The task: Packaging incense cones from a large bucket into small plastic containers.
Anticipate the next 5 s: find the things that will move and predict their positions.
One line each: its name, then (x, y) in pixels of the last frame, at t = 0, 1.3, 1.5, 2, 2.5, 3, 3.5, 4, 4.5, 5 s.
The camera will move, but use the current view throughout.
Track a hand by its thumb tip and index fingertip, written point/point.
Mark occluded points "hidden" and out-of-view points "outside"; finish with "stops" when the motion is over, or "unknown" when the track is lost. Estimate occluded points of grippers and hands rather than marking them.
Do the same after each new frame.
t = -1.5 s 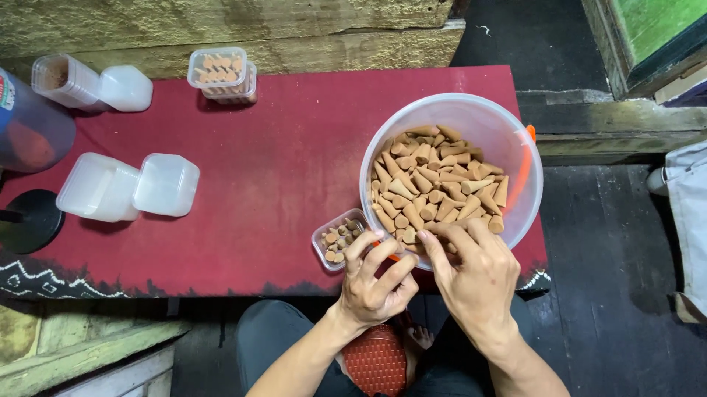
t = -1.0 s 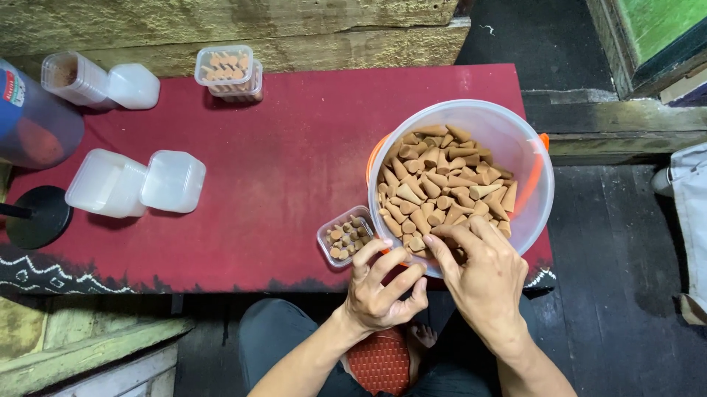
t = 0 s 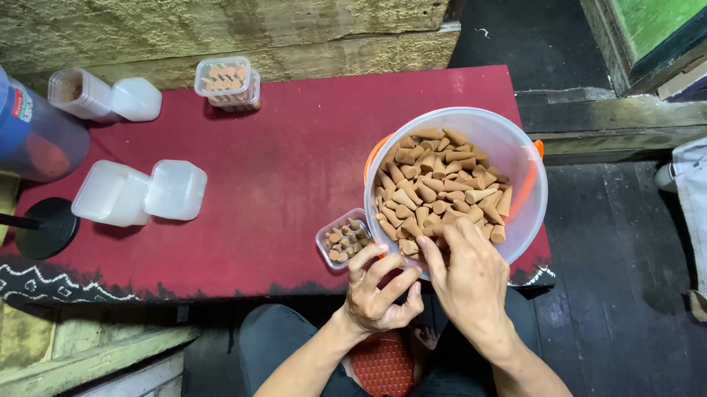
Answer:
large clear bucket with orange handle: (455, 193) (446, 160) (444, 155) (445, 144) stops
tan incense cone: hidden hidden hidden (433, 226) (356, 244) (349, 232) (342, 234) hidden hidden hidden
left hand: (415, 281)/(415, 272) (417, 235)/(412, 220) (417, 225)/(413, 202) (394, 243)/(374, 193) (343, 266)/(341, 210) (340, 279)/(335, 237) (337, 276)/(330, 245) stops
right hand: (422, 239)/(431, 235) (445, 217)/(447, 200) (440, 210)/(443, 195) (441, 222)/(445, 214) (369, 245)/(357, 227) (353, 238)/(347, 227) (346, 237)/(334, 217) (331, 237)/(324, 223) (333, 244)/(327, 235) (334, 247)/(334, 243)

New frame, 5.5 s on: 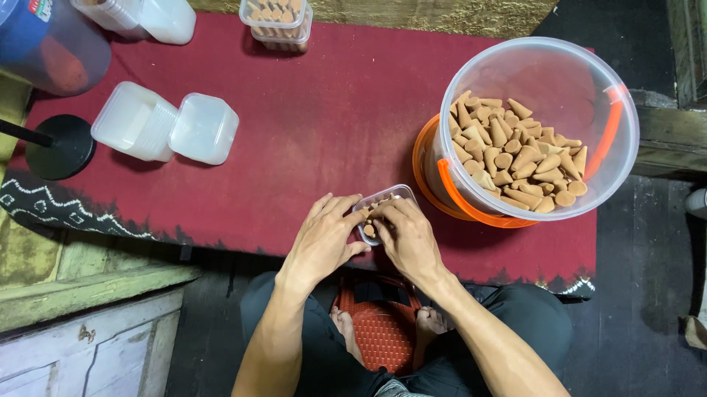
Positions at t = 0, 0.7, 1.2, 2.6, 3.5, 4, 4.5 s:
left hand: (365, 252)/(365, 220) (367, 253)/(363, 217) (365, 223)/(363, 220) (366, 216)/(366, 211) (486, 220)/(483, 196) (503, 207)/(483, 185) (496, 215)/(478, 196)
right hand: (373, 223)/(371, 218) (374, 222)/(371, 218) (375, 221)/(372, 218) (378, 220)/(373, 217) (538, 161)/(542, 149) (498, 149)/(499, 137) (516, 166)/(527, 160)

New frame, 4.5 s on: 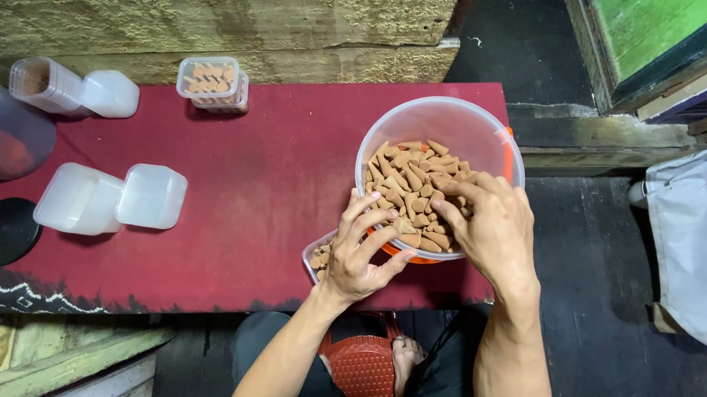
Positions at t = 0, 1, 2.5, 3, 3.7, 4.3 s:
large clear bucket with orange handle: (439, 179) (443, 199) (440, 194) (440, 180) (441, 174) (441, 174)
tan incense cone: hidden hidden hidden hidden (389, 250) (337, 262)
left hand: (417, 251)/(401, 235) (421, 282)/(404, 271) (419, 275)/(401, 263) (411, 255)/(404, 234) (323, 232)/(327, 220) (328, 268)/(323, 255)
right hand: (433, 202)/(443, 195) (415, 205)/(408, 188) (444, 200)/(437, 189) (454, 192)/(452, 177) (386, 255)/(401, 237) (333, 268)/(332, 259)

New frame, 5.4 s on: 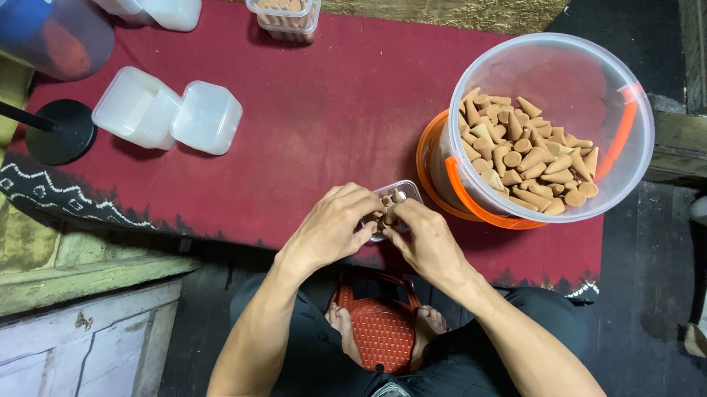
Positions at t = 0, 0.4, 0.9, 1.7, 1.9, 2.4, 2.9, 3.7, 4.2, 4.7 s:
large clear bucket with orange handle: (542, 131) (542, 131) (542, 131) (542, 131) (542, 131) (543, 150) (540, 165) (540, 199) (543, 197) (544, 183)
left hand: (374, 227)/(380, 215) (372, 229)/(373, 216) (372, 226)/(373, 213) (421, 208)/(424, 188) (472, 230)/(480, 195) (471, 189)/(449, 137) (473, 203)/(445, 137) (465, 247)/(434, 183) (467, 245)/(434, 179) (469, 227)/(439, 163)
right hand: (384, 231)/(385, 223) (380, 229)/(382, 224) (381, 230)/(380, 226) (526, 178)/(535, 180) (557, 163)/(567, 163) (523, 197)/(532, 192) (504, 222)/(517, 218) (497, 197)/(485, 179) (491, 200)/(490, 189) (524, 189)/(542, 175)

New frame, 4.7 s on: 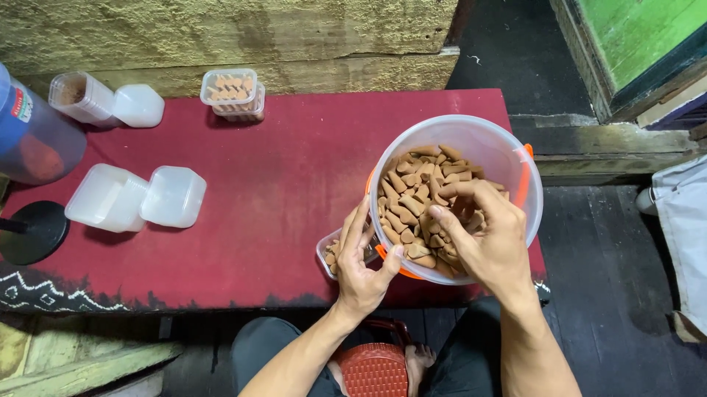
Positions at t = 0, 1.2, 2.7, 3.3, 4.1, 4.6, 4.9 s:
large clear bucket with orange handle: (455, 200) (447, 169) (447, 169) (447, 169) (447, 169) (454, 173) (457, 172)
tan incense cone: hidden (453, 227) (346, 248) (345, 245) hidden hidden hidden
left hand: (402, 246)/(368, 198) (358, 208)/(362, 198) (335, 264)/(336, 247) (337, 261)/(335, 245) (392, 224)/(373, 194) (414, 210)/(380, 164) (410, 201)/(380, 156)
right hand: (431, 206)/(439, 192) (431, 227)/(450, 212) (348, 254)/(346, 250) (351, 251)/(348, 249) (420, 195)/(421, 188) (445, 194)/(453, 190) (463, 186)/(461, 179)

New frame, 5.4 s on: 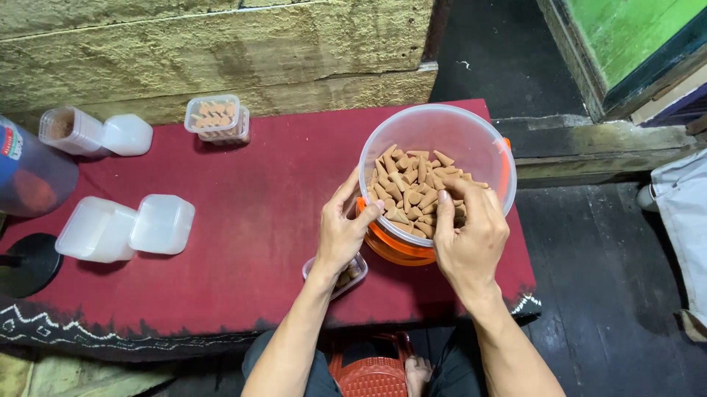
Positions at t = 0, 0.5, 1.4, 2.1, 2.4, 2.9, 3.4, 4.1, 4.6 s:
large clear bucket with orange handle: (436, 180) (440, 172) (438, 190) (437, 194) (438, 195) (438, 194) (433, 195) (436, 203) (437, 206)
left hand: (382, 205)/(362, 163) (387, 192)/(368, 152) (382, 237)/(354, 190) (384, 243)/(355, 195) (383, 246)/(356, 195) (383, 245)/(357, 195) (375, 244)/(354, 197) (383, 254)/(353, 204) (380, 261)/(350, 211)
right hand: (445, 191)/(445, 181) (449, 179)/(448, 173) (441, 219)/(437, 204) (453, 225)/(449, 220) (452, 232)/(446, 217) (462, 212)/(466, 191) (478, 222)/(486, 198) (454, 228)/(451, 219) (375, 243)/(368, 233)

